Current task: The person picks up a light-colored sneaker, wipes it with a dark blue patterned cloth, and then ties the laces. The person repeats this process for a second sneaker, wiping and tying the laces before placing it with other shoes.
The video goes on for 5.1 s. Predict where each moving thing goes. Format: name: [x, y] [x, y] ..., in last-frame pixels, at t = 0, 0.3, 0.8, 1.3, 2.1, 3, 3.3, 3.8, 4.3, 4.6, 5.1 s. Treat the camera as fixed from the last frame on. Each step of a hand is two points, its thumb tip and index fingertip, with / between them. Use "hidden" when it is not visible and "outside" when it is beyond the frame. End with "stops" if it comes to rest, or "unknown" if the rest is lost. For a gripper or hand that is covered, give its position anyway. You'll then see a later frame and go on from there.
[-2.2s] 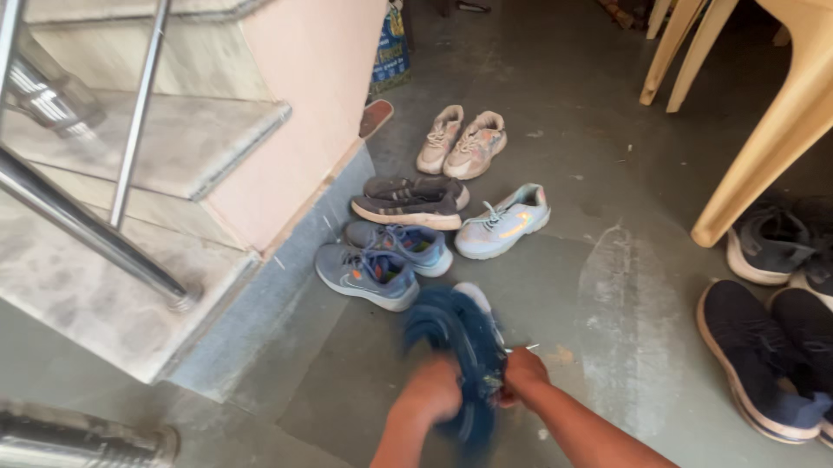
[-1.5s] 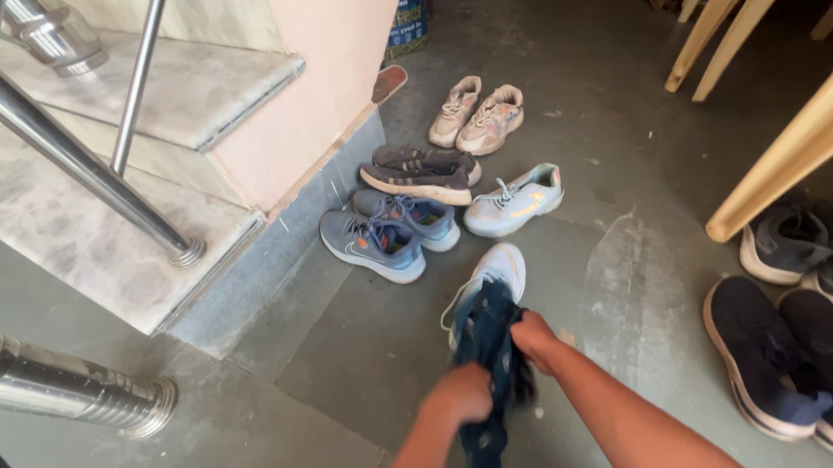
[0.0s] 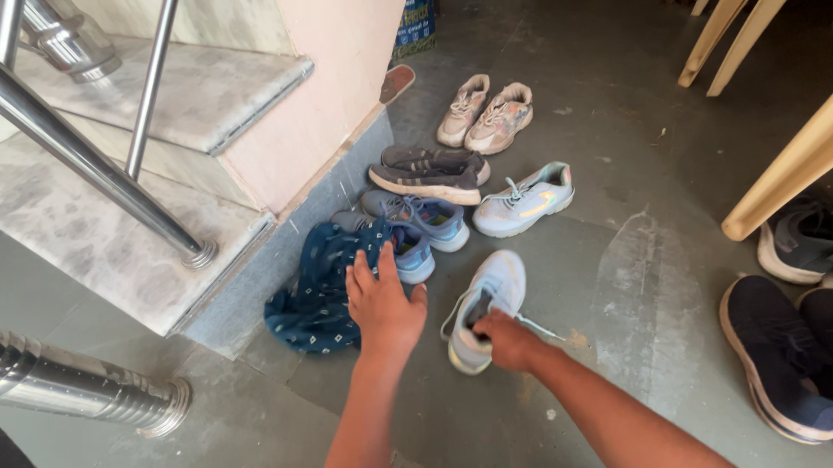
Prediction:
light blue-grey lace-up sneaker: [485, 312] [477, 341] [474, 345] [476, 346] [471, 314] [484, 334] [485, 321] [518, 270] [503, 311] [521, 295] [511, 291]
left hand: [422, 291]/[386, 243] [449, 331]/[416, 287] [473, 369]/[450, 358] [462, 356]/[454, 352] [452, 363]/[441, 331] [461, 384]/[446, 350] [463, 375]/[447, 366] [439, 273]/[410, 230] [453, 259]/[444, 240] [432, 250]/[448, 242] [426, 234]/[462, 234]
right hand: [498, 349]/[477, 335] [497, 377]/[492, 378] [491, 345]/[489, 329] [503, 352]/[510, 351] [507, 357]/[511, 338] [484, 372]/[494, 363] [509, 351]/[505, 358] [507, 272]/[504, 243] [506, 293]/[512, 255] [496, 306]/[500, 276] [501, 298]/[499, 283]

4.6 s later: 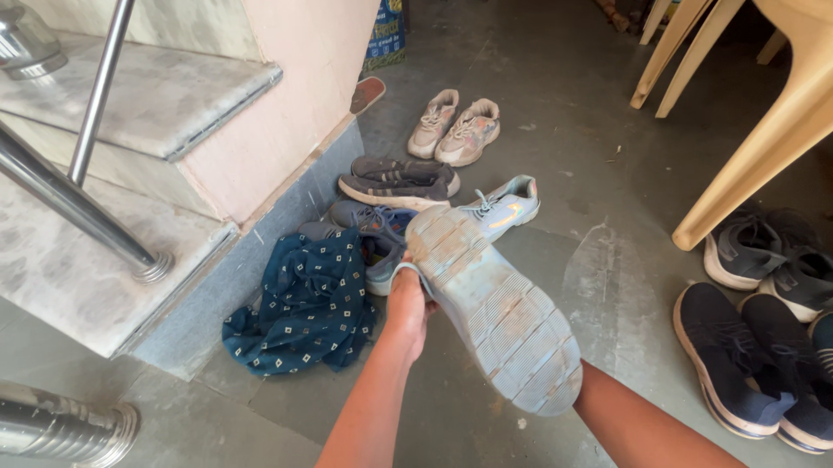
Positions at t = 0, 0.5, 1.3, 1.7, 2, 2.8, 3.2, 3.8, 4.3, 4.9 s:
light blue-grey lace-up sneaker: [493, 309] [484, 306] [473, 347] [467, 347] [462, 346] [464, 353] [455, 355] stops
left hand: [405, 264]/[421, 256] [400, 248]/[435, 249] [464, 356]/[449, 347] [451, 372]/[437, 352] [453, 374]/[434, 367] [444, 375]/[423, 364] [443, 377]/[427, 383] [422, 347]/[414, 314] [392, 348]/[392, 346] [358, 343]/[358, 343]
right hand: [469, 321]/[472, 291] [473, 313]/[472, 298] [494, 348]/[511, 373] [482, 347]/[496, 364] [473, 376]/[479, 351] [474, 335]/[482, 336] [465, 346]/[462, 342] [490, 353]/[481, 319] [483, 353]/[484, 354] [509, 308]/[508, 313]

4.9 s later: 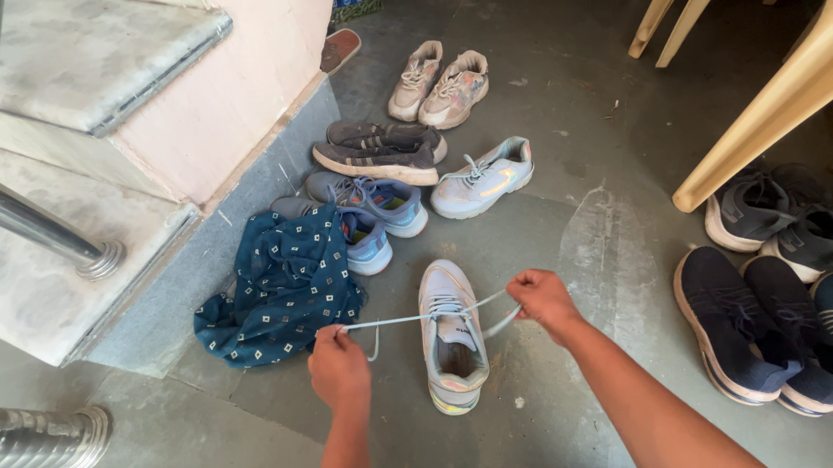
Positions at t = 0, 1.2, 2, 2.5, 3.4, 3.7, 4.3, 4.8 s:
light blue-grey lace-up sneaker: [452, 335] [454, 332] [452, 333] [446, 315] [448, 306] [448, 308] stops
left hand: [344, 332]/[345, 331] [441, 327]/[438, 320] [441, 313]/[437, 306] [445, 308]/[445, 298] [439, 305]/[415, 291] [439, 314]/[416, 298] [441, 312]/[420, 300] [441, 315]/[421, 301]
right hand: [509, 287]/[509, 292] [466, 331]/[471, 322] [458, 326]/[468, 314] [458, 300]/[461, 299] [455, 272]/[456, 275] [446, 281]/[449, 288] [442, 277]/[439, 277] [461, 286]/[459, 283]

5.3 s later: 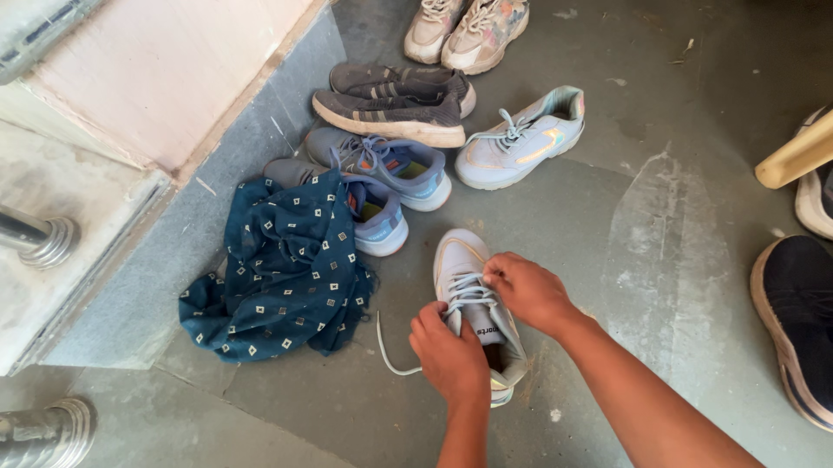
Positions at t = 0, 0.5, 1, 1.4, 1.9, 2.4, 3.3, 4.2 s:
right hand: [489, 280]/[489, 281] [472, 284]/[470, 280] [460, 283]/[463, 285] [479, 265]/[472, 273] [488, 287]/[490, 286] [485, 295]/[486, 292] [484, 288]/[479, 278] [481, 296]/[475, 296]

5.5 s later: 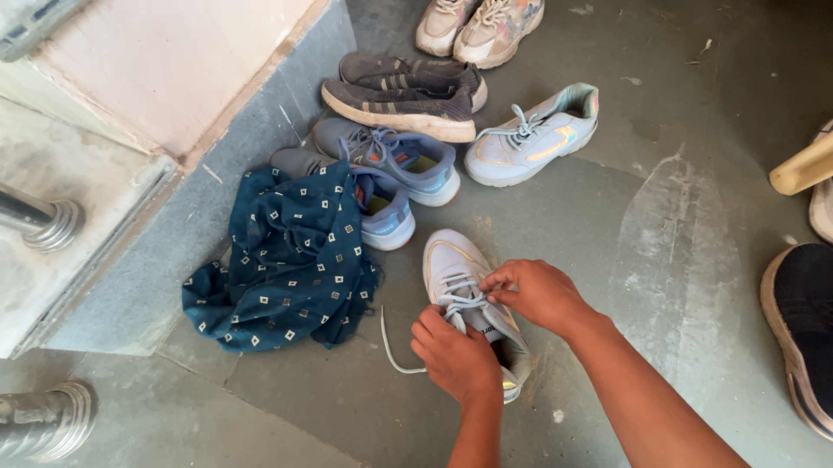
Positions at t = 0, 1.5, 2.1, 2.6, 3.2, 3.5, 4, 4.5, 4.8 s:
right hand: [493, 298]/[484, 290] [519, 324]/[528, 330] [481, 304]/[475, 300] [474, 305]/[476, 312] [484, 309]/[482, 304] [470, 296]/[465, 294] [451, 302]/[446, 297] [471, 291]/[464, 286] [457, 300]/[450, 294]

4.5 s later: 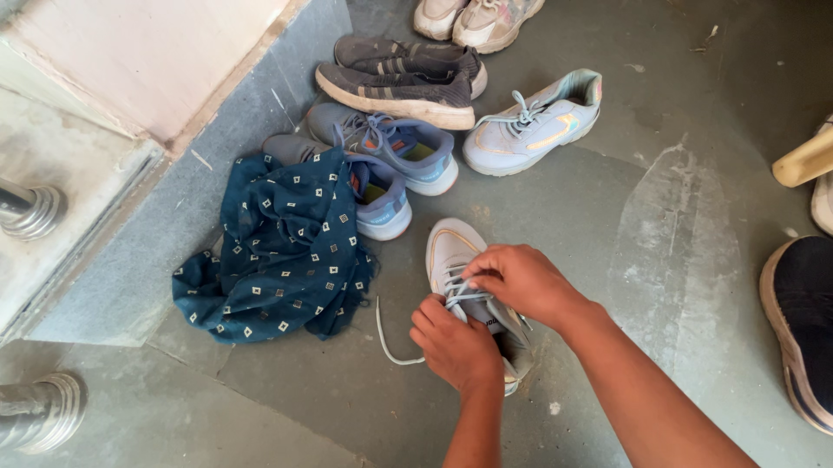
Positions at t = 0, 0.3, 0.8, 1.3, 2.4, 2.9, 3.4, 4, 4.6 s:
left hand: [467, 313]/[440, 302] [467, 309]/[440, 300] [469, 316]/[441, 303] [469, 319]/[444, 304] [484, 315]/[478, 308] [496, 317]/[489, 307] [465, 310]/[454, 300] [474, 328]/[468, 327] [465, 341]/[468, 352]
right hand: [473, 283]/[467, 278] [459, 292]/[452, 287] [499, 310]/[494, 294] [510, 259]/[510, 260] [505, 266]/[505, 267] [497, 300]/[497, 264] [506, 301]/[503, 280] [501, 294]/[505, 281] [497, 290]/[503, 284]

